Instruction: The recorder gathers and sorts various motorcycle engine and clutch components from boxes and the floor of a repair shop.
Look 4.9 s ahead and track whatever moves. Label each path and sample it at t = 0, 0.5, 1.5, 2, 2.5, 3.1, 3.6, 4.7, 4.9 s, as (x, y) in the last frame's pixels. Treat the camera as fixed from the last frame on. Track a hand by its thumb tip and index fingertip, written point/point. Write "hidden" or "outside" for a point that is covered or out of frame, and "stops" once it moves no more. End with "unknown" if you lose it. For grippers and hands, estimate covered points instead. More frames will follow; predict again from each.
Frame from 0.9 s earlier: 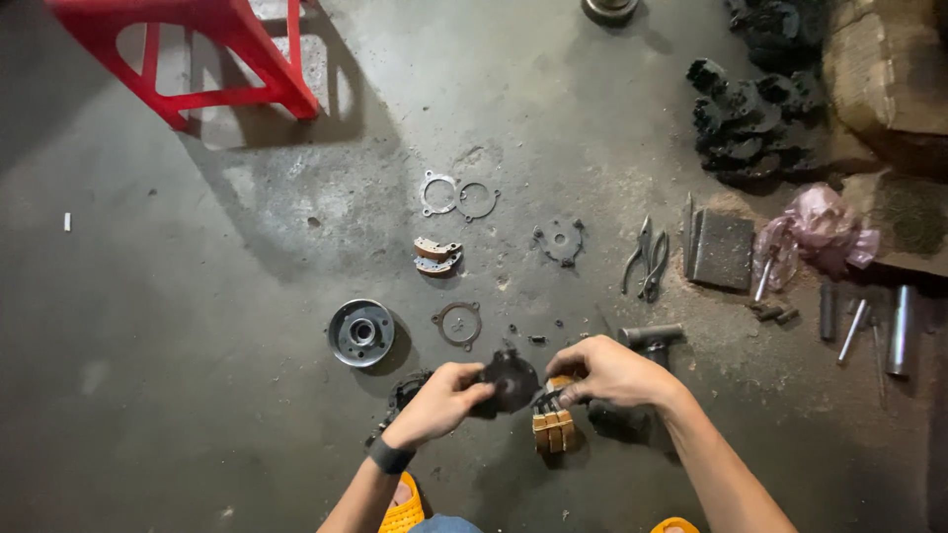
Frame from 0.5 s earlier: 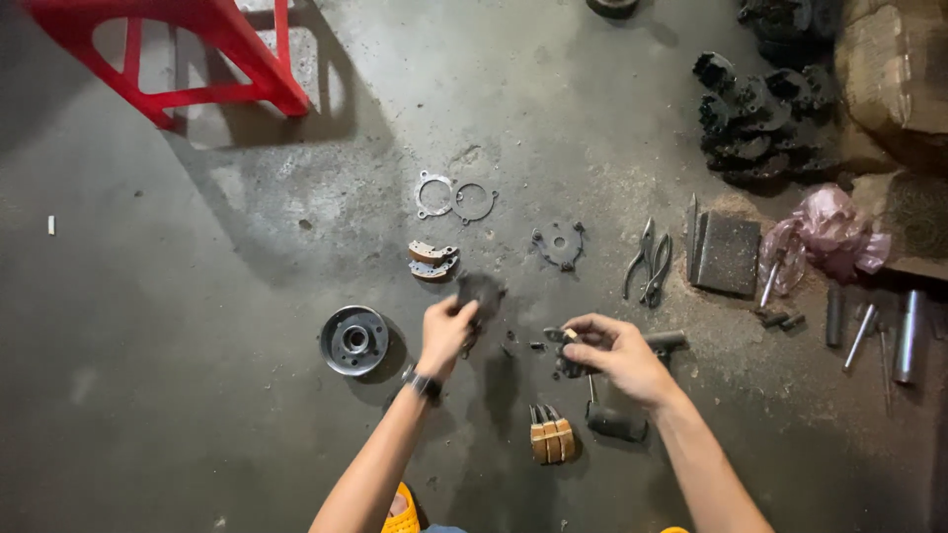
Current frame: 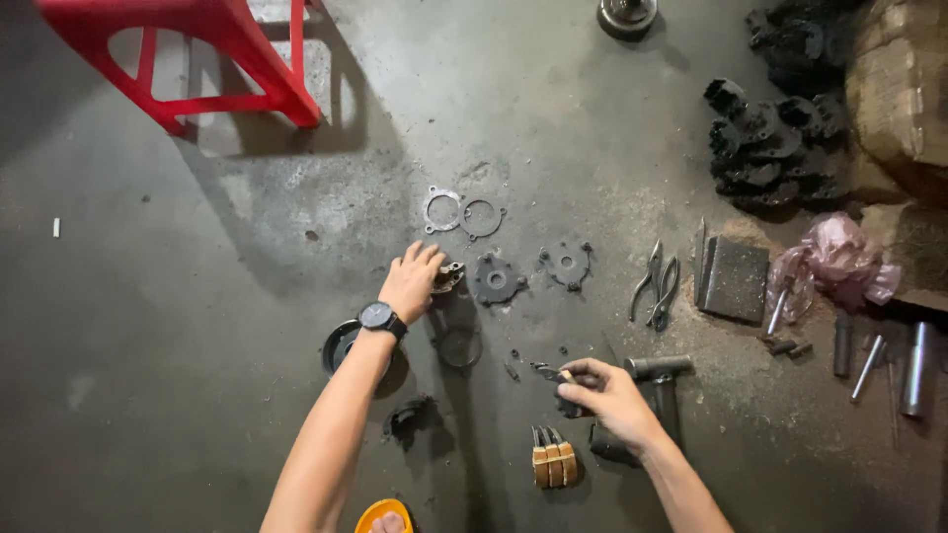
stack of curved clutch shoes: (443, 275) (450, 286) hidden hidden hidden hidden hidden outside outside
single curved clutch shoe: (561, 382) (559, 386) (895, 361) hidden hidden hidden hidden hidden hidden
left hand: (424, 279)/(440, 250) (442, 301)/(444, 285) (200, 406)/(344, 343) unknown
right hand: (564, 389)/(560, 376) (557, 391)/(555, 377) outside/(857, 276) unknown

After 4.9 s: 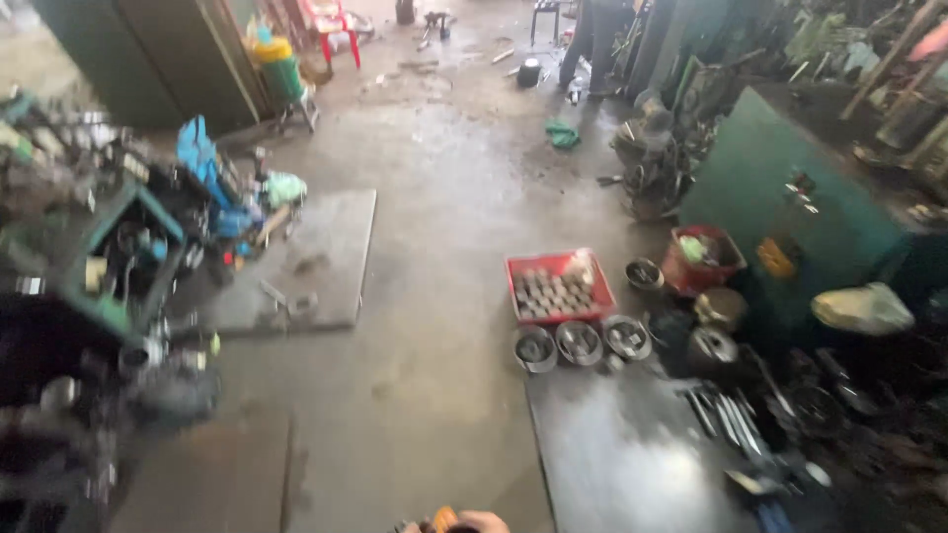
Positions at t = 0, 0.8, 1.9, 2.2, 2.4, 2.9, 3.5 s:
stack of curved clutch shoes: (446, 524) (416, 181) hidden hidden hidden (469, 3) outside
single curved clutch shoe: hidden hidden hidden hidden hidden (488, 14) outside

